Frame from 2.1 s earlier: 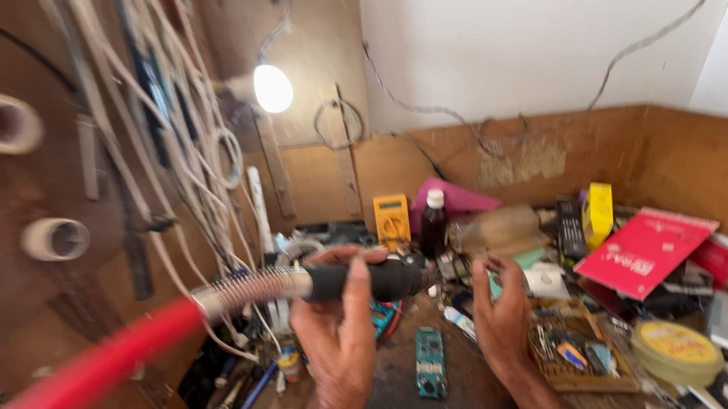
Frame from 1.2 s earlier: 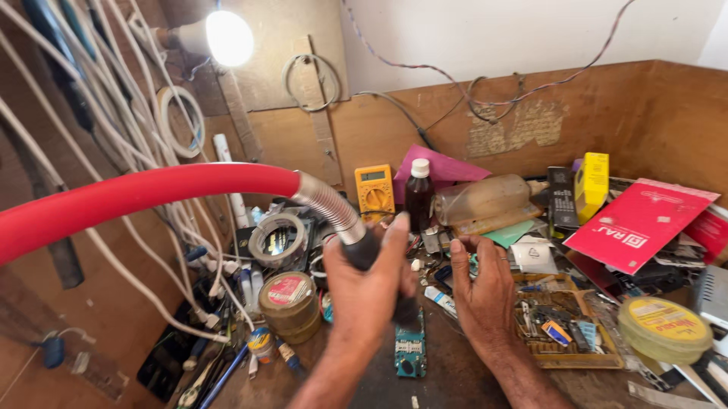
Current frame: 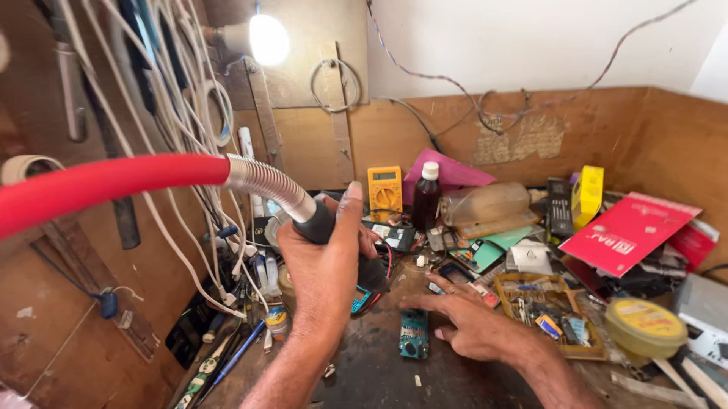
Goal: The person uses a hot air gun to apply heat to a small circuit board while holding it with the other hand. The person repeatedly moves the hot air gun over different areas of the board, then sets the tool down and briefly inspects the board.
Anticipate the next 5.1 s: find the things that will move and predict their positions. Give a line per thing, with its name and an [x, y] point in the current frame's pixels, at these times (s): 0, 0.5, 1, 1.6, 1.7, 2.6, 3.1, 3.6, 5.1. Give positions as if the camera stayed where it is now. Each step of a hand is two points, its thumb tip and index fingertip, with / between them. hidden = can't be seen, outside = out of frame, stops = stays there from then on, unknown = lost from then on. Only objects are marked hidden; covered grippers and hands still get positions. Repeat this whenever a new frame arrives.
hot air gun with red hose: [318, 225] [322, 238] [363, 239] [380, 286] [389, 312] [391, 352] [337, 316] [355, 314] [391, 294]
small teal circuit board: [414, 333] [409, 315] stops
small dark blue-handled screwdriver: [309, 336] [309, 336] [309, 336] [309, 336] [309, 336] [309, 336] [387, 340] [463, 343] [464, 350]
left hand: [357, 195]/[355, 236] [360, 206]/[354, 243] [392, 210]/[392, 238] [417, 260]/[404, 240] [429, 299]/[408, 263] [416, 375]/[387, 320] [361, 320]/[339, 287] [372, 317]/[358, 287] [408, 300]/[402, 281]
right hand: [437, 339]/[400, 304] [418, 328]/[421, 292] [462, 271]/[470, 266] [478, 281]/[483, 276] [485, 292]/[482, 293] [438, 300]/[410, 309] [371, 376]/[383, 354] [463, 354]/[473, 343] [464, 355]/[475, 348]

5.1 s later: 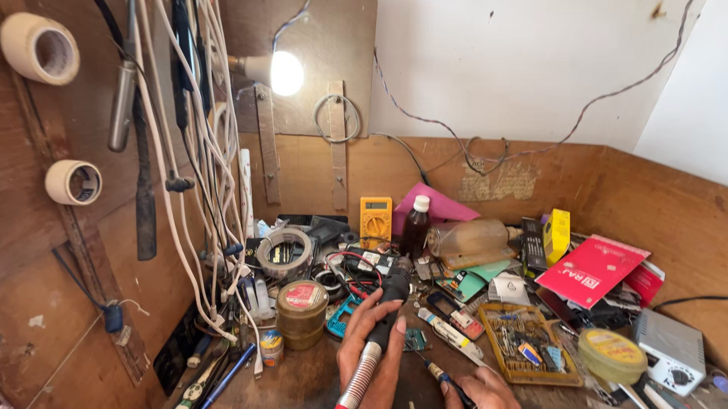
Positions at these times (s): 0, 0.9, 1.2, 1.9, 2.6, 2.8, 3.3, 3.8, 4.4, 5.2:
hot air gun with red hose: [384, 318] [376, 325] [378, 316] [375, 314] [371, 301] stops
small dark blue-handled screwdriver: [446, 379] [446, 382] [444, 383] [446, 367] [455, 339] [436, 312] [451, 333] [448, 335] [444, 337] [440, 345]
left hand: [401, 324]/[395, 306] [395, 321]/[386, 305] [393, 314]/[385, 296] [390, 317]/[382, 298] [383, 305]/[377, 288] stops
right hand: [445, 385]/[456, 377] [450, 385]/[455, 378] [445, 383]/[454, 377] [448, 369]/[455, 363] [458, 346]/[465, 336] [439, 324]/[443, 325] [453, 342]/[454, 325] [448, 343]/[450, 328] [445, 345]/[444, 331] [440, 349]/[441, 341]

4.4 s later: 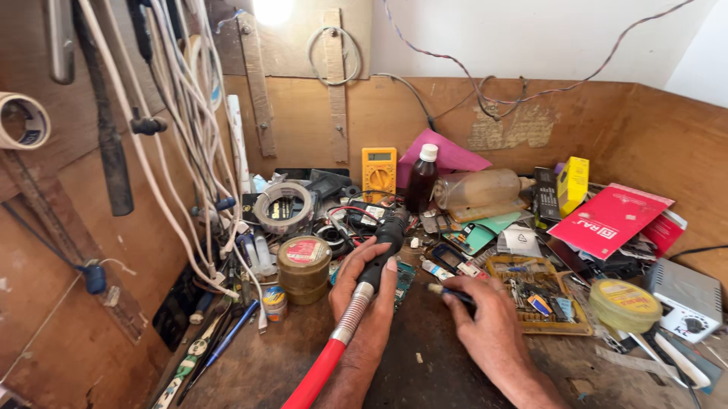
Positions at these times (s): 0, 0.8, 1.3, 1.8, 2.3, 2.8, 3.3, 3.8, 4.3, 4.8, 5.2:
hot air gun with red hose: [379, 259] [378, 261] [380, 256] [376, 262] [376, 263] [378, 265] [381, 264] [373, 269] [411, 312] [326, 297] [326, 305]
small teal circuit board: [404, 281] [404, 281] [404, 281] [404, 281] [404, 281] [404, 281] [404, 281] [404, 281] [404, 281] [404, 281] [397, 294]
small dark blue-handled screwdriver: [450, 293] [446, 301] [449, 301] [451, 304] [454, 306] [440, 299] [505, 283] [517, 291] [534, 301] stops
left hand: [390, 265]/[383, 249] [391, 265]/[383, 248] [390, 261]/[383, 246] [389, 261]/[382, 245] [390, 263]/[383, 245] [391, 265]/[384, 249] [391, 265]/[384, 249] [383, 264]/[378, 251] [440, 301]/[427, 283] [355, 254]/[363, 258] [362, 258]/[366, 265]
right hand: [450, 301]/[450, 287] [445, 304]/[446, 296] [442, 306]/[454, 295] [449, 302]/[456, 298] [449, 311]/[457, 305] [434, 302]/[445, 295] [496, 284]/[508, 279] [475, 284]/[484, 266] [435, 309]/[434, 259] [442, 282]/[441, 248] [421, 299]/[400, 255]

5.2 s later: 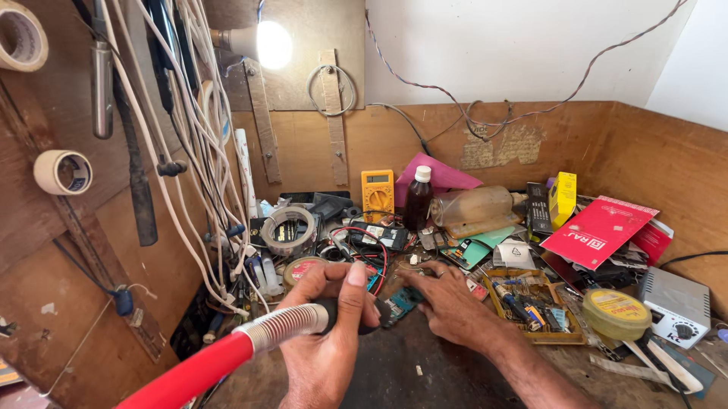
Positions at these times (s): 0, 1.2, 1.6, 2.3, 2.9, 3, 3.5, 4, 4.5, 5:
hot air gun with red hose: [330, 315] [385, 275] [386, 235] [403, 215] [392, 209] [385, 204] [397, 207] [407, 216] [398, 216] [382, 207]
small teal circuit board: [398, 306] [430, 288] [410, 289] stops
left hand: [361, 271]/[365, 277] [420, 237]/[422, 263] [416, 207]/[407, 228] [428, 198]/[423, 223] [415, 189]/[409, 220] [413, 189]/[416, 219] [419, 195]/[415, 219] [424, 196]/[420, 222] [424, 198]/[419, 222] [415, 195]/[415, 223]
right hand: [422, 311]/[401, 269] [430, 301]/[435, 256] [471, 295]/[485, 281] [466, 286]/[471, 279] [466, 286]/[476, 286] stops

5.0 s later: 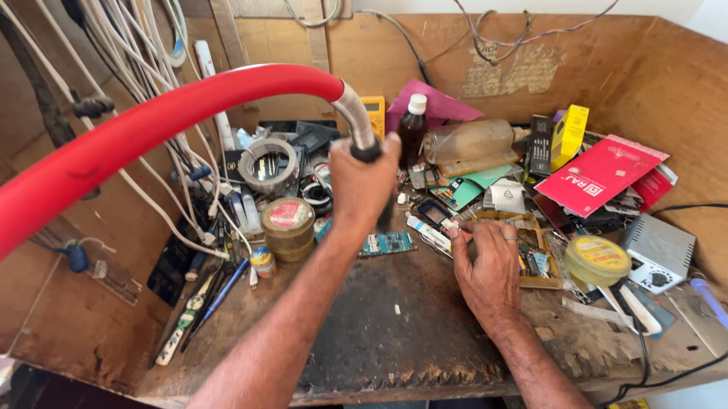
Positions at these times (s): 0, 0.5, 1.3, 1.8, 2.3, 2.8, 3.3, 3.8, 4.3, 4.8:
hot air gun with red hose: [366, 151] [374, 152] [380, 154] [390, 161] [377, 162] [369, 157] [375, 158] [381, 168] [385, 168] [376, 169]
left hand: [403, 137]/[402, 169] [403, 136]/[398, 163] [410, 141]/[406, 167] [417, 148]/[405, 178] [411, 149]/[404, 176] [403, 145]/[397, 176] [404, 140]/[396, 173] [410, 149]/[398, 182] stops

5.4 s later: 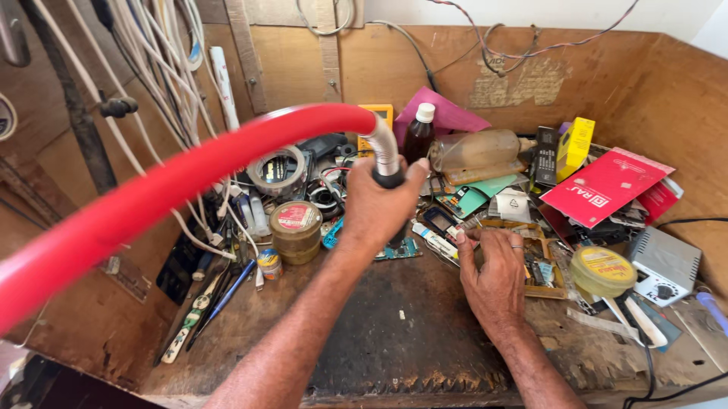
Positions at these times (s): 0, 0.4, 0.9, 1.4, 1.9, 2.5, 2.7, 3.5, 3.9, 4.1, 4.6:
hot air gun with red hose: [388, 177] [381, 169] [389, 177] [383, 180] [379, 178] [378, 179] [373, 172] [382, 178] [384, 187] [373, 178] [380, 185]
left hand: [419, 161]/[404, 189] [412, 155]/[406, 184] [420, 159]/[410, 189] [420, 160]/[410, 191] [417, 163]/[407, 191] [418, 163]/[409, 191] [407, 155]/[400, 187] [410, 156]/[400, 189] [418, 165]/[408, 198] [405, 158]/[398, 189] [411, 160]/[400, 190]

